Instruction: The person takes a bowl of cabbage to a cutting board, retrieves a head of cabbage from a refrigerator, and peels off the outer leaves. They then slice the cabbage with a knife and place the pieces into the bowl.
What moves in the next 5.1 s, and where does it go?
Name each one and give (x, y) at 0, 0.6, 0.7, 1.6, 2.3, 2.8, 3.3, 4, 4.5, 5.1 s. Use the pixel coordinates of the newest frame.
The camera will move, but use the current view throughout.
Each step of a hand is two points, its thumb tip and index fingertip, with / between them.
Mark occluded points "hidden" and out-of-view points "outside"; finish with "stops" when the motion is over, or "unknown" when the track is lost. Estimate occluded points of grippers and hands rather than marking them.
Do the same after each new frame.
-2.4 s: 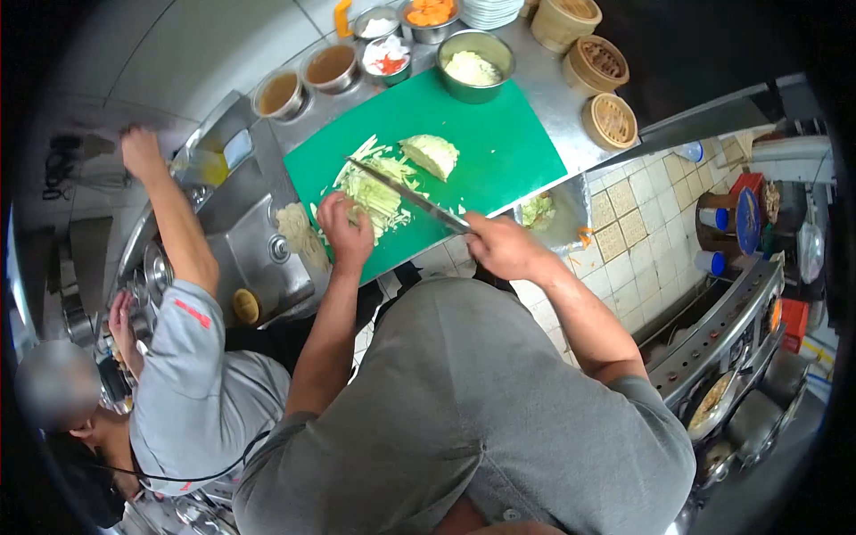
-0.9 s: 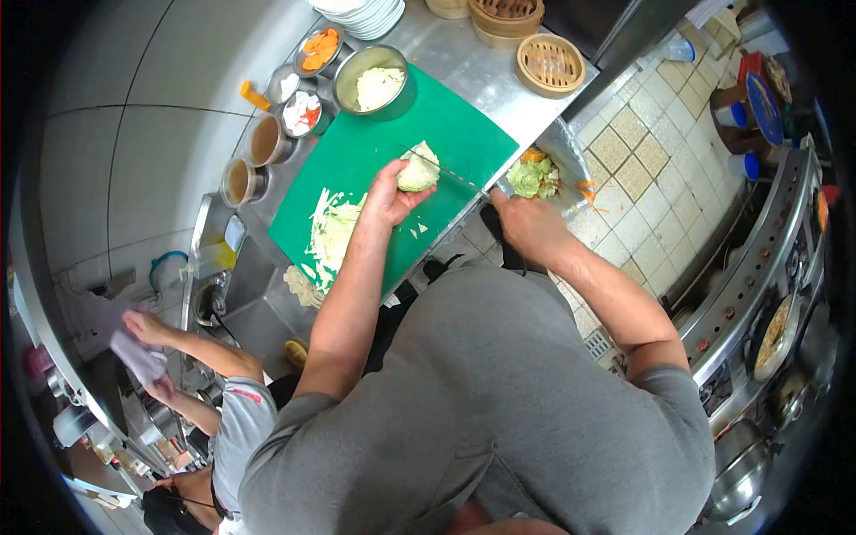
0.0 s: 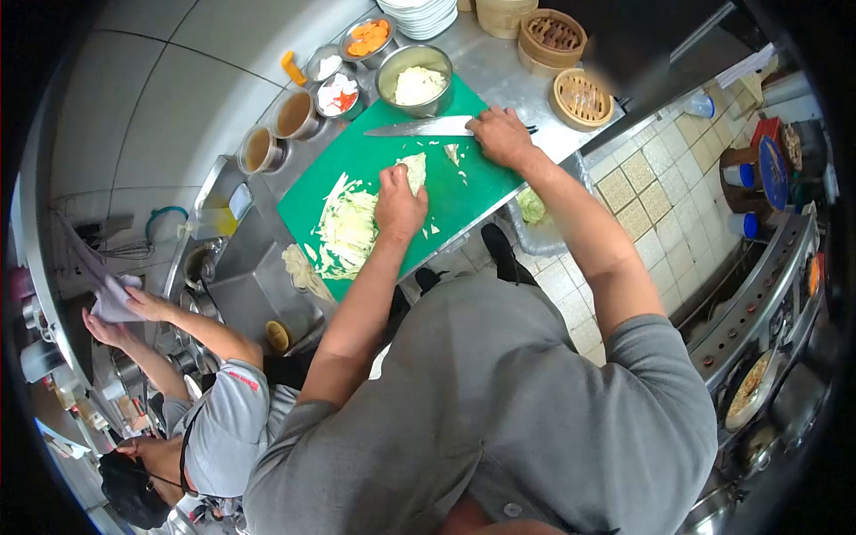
chef's knife with black handle: (444, 127) (439, 130) (439, 130) (470, 168) (427, 154) (460, 177) (436, 160) (443, 172) (449, 177) (460, 187)
left hand: (421, 188)/(403, 164) (418, 190)/(420, 162) (429, 183)/(428, 157) (429, 168)/(418, 155) (428, 168)/(416, 156) (429, 169)/(415, 157) (427, 169)/(414, 158) (424, 170)/(416, 160) stops
right hand: (476, 137)/(469, 125) (565, 200)/(563, 186) (557, 173)/(555, 158) (506, 196)/(511, 191) (464, 181)/(468, 176) (510, 209)/(511, 202) (473, 186)/(475, 179) (490, 203)/(487, 195) (489, 206)/(496, 199) (515, 225)/(518, 217)

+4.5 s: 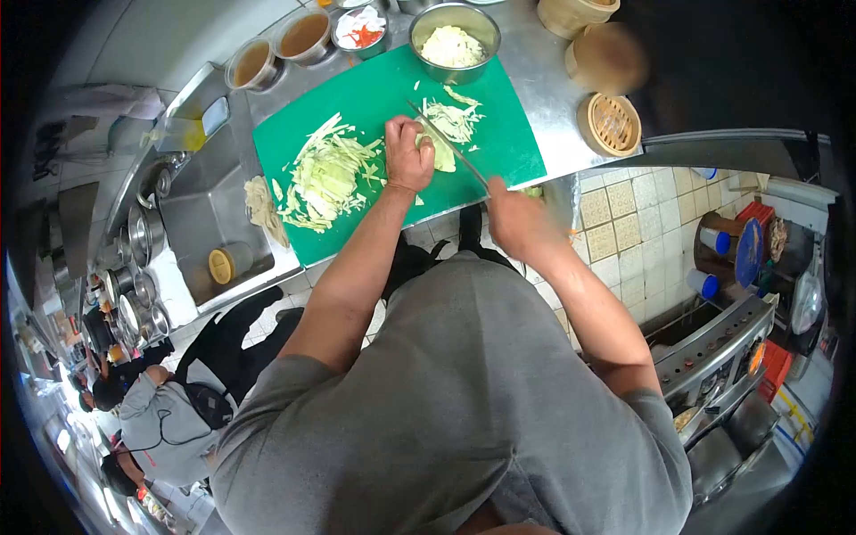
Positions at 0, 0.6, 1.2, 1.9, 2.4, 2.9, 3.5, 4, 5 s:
chef's knife with black handle: (461, 158) (471, 173) (435, 135) (438, 136) (466, 173) (434, 136) (466, 176) (463, 171) (438, 140)
right hand: (493, 201)/(502, 196) (513, 230)/(519, 221) (461, 178)/(466, 171) (463, 175)/(470, 170) (508, 223)/(511, 213) (468, 178)/(469, 171) (512, 230)/(507, 214) (508, 225)/(505, 212) (477, 185)/(474, 174)

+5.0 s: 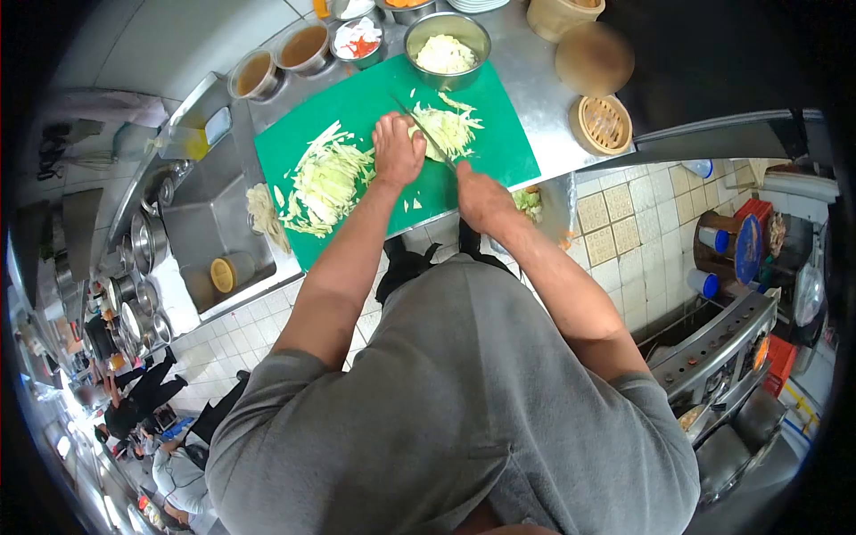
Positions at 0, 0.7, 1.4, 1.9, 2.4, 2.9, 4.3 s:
chef's knife with black handle: (433, 143) (427, 136) (446, 160) (426, 138) (433, 142) (446, 163) (451, 167)
right hand: (472, 186)/(469, 176) (450, 172)/(454, 166) (489, 212)/(486, 200) (452, 176)/(454, 171) (465, 186)/(471, 178) (485, 212)/(483, 202) (487, 211)/(491, 203)

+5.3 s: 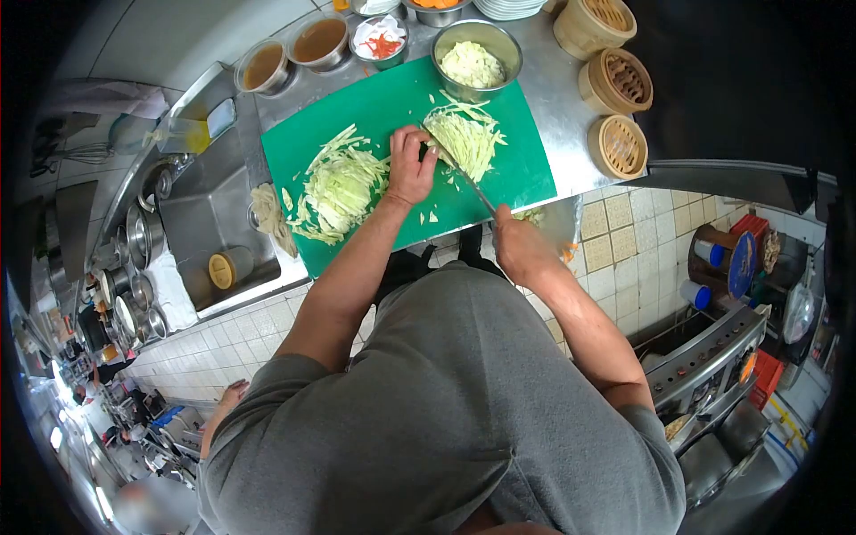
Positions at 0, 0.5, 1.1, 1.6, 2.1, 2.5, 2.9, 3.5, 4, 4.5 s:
chef's knife with black handle: (472, 185) (459, 166) (431, 140) (478, 156) (512, 222) (573, 212) (533, 129) (498, 161) stops
steel bowl of cabbage: (476, 60) (476, 60) (476, 60) (476, 60) (476, 60) (476, 61) (427, 47) (308, 234) (353, 202) (381, 199)
small pile of cabbage strips: (465, 140) (465, 140) (465, 140) (465, 140) (465, 140) (465, 140) (465, 140) (434, 134) (425, 121) (387, 211)
left hand: (435, 146)/(427, 133) (436, 145)/(428, 132) (438, 148)/(429, 135) (422, 155)/(410, 137) (442, 184)/(454, 168) (451, 72)/(428, 68) (391, 69)/(395, 67) (288, 268)/(294, 264) (337, 218)/(342, 209) (368, 222)/(373, 213)
right hand: (512, 235)/(508, 223) (500, 214)/(496, 207) (463, 183)/(463, 176) (492, 190)/(501, 182) (564, 241)/(571, 228) (581, 199)/(589, 196) (537, 161)/(540, 153) (430, 147)/(444, 111) (433, 142)/(424, 103) (363, 191)/(356, 169)

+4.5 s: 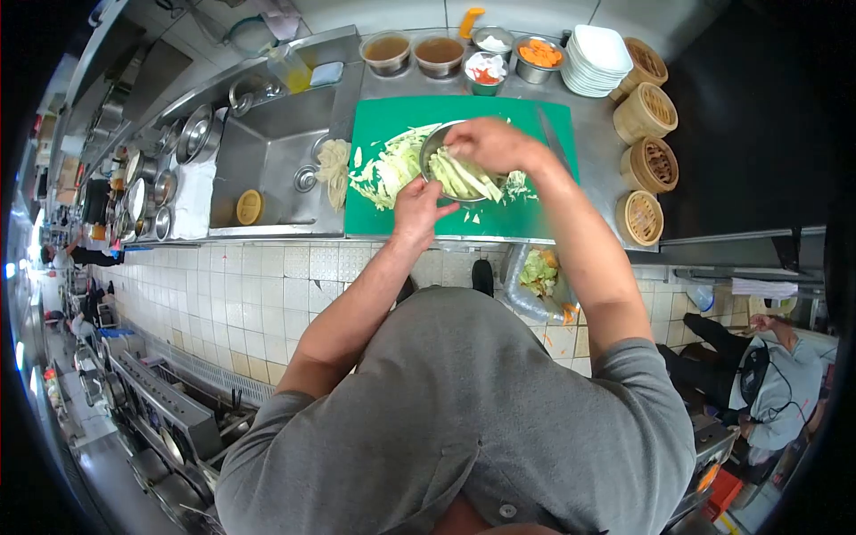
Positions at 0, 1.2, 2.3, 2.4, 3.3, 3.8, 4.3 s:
steel bowl of cabbage: (461, 165) (374, 205) (381, 217) (349, 233) (369, 199) (415, 170) (427, 167)
large pile of shredded cabbage: (397, 167) (397, 167) (397, 167) (386, 159) (442, 158) (456, 132) (418, 175)
small pile of cabbage strips: (461, 175) (375, 210) (389, 218) (357, 233) (374, 200) (418, 171) hidden
left hand: (439, 182)/(445, 178) (342, 233)/(351, 229) (353, 241)/(361, 231) (326, 257)/(334, 249) (348, 218)/(354, 212) (391, 185)/(398, 184) (407, 182)/(411, 182)
right hand: (454, 150)/(451, 136) (479, 163)/(486, 143) (404, 161)/(416, 118) (379, 188)/(387, 136) (453, 171)/(440, 138) (470, 139)/(445, 111) (433, 182)/(410, 180)

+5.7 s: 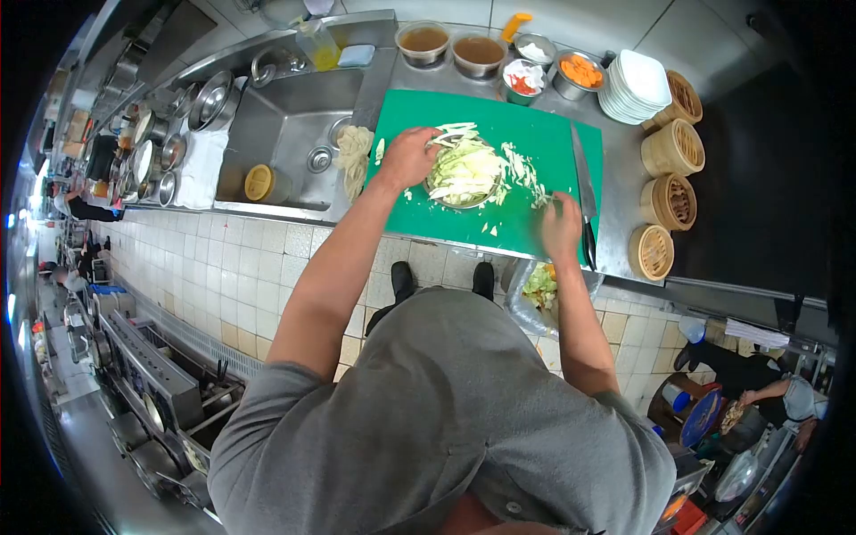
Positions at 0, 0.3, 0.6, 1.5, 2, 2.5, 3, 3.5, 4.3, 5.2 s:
steel bowl of cabbage: (464, 173) (467, 173) (466, 173) (466, 172) (466, 172) (459, 173) (457, 175) (395, 200) (324, 234) (363, 214)
large pile of shredded cabbage: (464, 169) (464, 169) (464, 169) (464, 169) (464, 169) (468, 173) (456, 173) (398, 199) (327, 233) (367, 214)
left hand: (441, 145)/(442, 131) (439, 151)/(440, 140) (450, 151)/(447, 142) (433, 175)/(432, 171) (485, 177)/(483, 145) (479, 184)/(482, 169) (420, 164)/(417, 166) (363, 213)/(366, 218) (298, 254)/(300, 262) (336, 230)/(336, 241)
right hand: (550, 202)/(557, 190) (507, 231)/(518, 210) (522, 198)/(526, 191) (546, 162)/(542, 150) (528, 193)/(559, 179) (498, 182)/(498, 166) (504, 178)/(504, 169) (452, 166)/(450, 151) (422, 194)/(418, 185) (438, 125)/(437, 119)

